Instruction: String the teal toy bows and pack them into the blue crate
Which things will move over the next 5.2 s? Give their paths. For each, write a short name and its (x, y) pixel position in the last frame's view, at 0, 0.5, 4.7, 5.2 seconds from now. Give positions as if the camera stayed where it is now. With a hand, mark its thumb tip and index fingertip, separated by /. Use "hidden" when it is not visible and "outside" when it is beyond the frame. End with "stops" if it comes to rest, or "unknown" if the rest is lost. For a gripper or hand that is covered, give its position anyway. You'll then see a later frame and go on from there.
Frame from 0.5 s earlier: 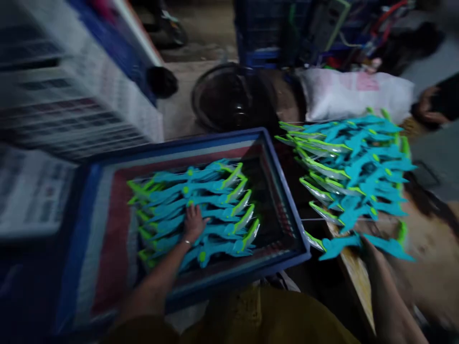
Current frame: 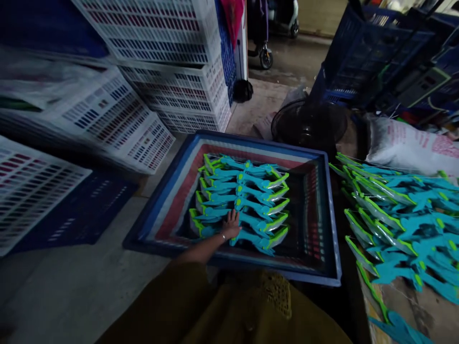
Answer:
teal and green toy bow: hidden hidden (397, 177) (361, 174)
left hand: (239, 227)/(238, 213) (221, 236)/(218, 238) unknown

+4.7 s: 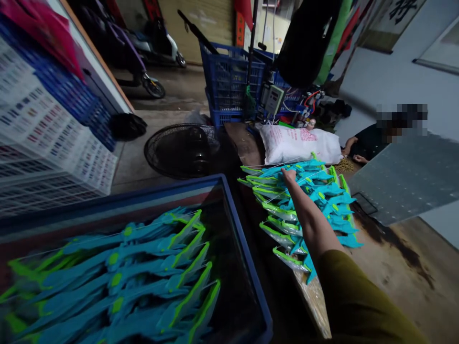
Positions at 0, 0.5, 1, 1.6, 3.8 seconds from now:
teal and green toy bow: (288, 171) (256, 185) (200, 210) (132, 306) hidden

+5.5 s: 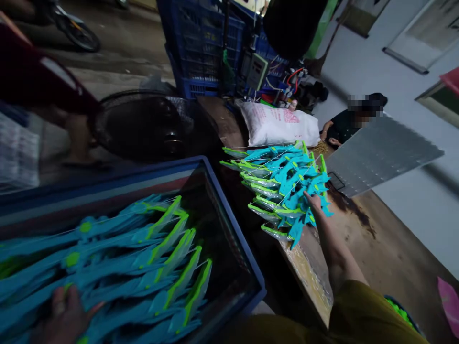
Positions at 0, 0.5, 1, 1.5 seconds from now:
teal and green toy bow: (304, 205) (257, 211) (173, 220) (68, 254)

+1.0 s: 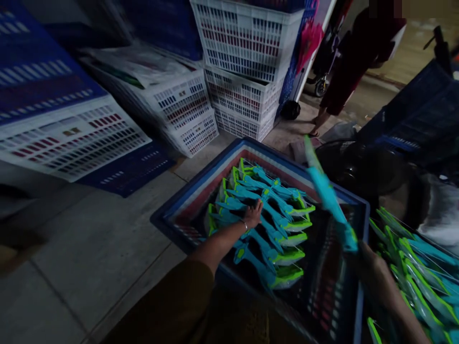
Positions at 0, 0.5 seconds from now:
teal and green toy bow: (346, 234) (285, 196)
right hand: (338, 245)/(345, 248) (283, 206)/(287, 204)

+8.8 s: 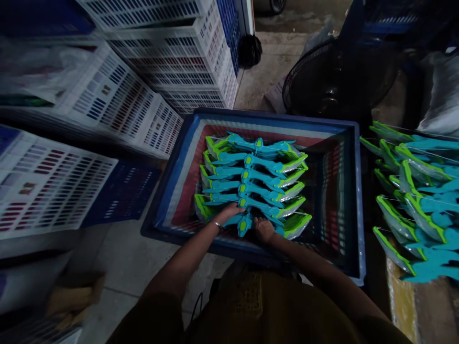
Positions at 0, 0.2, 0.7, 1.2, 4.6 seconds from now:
left hand: (249, 209)/(245, 207) (250, 209)/(247, 207) (250, 210)/(247, 207) (254, 211)/(250, 208) (246, 233)/(245, 212)
right hand: (257, 225)/(255, 223) (257, 225)/(255, 223) (256, 226)/(254, 225) (254, 227)/(253, 225) (350, 201)/(359, 199)

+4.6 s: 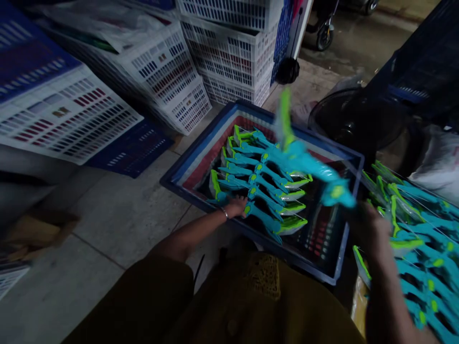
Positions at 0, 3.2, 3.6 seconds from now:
left hand: (244, 217)/(247, 199) (244, 214)/(253, 188) (245, 215)/(253, 189)

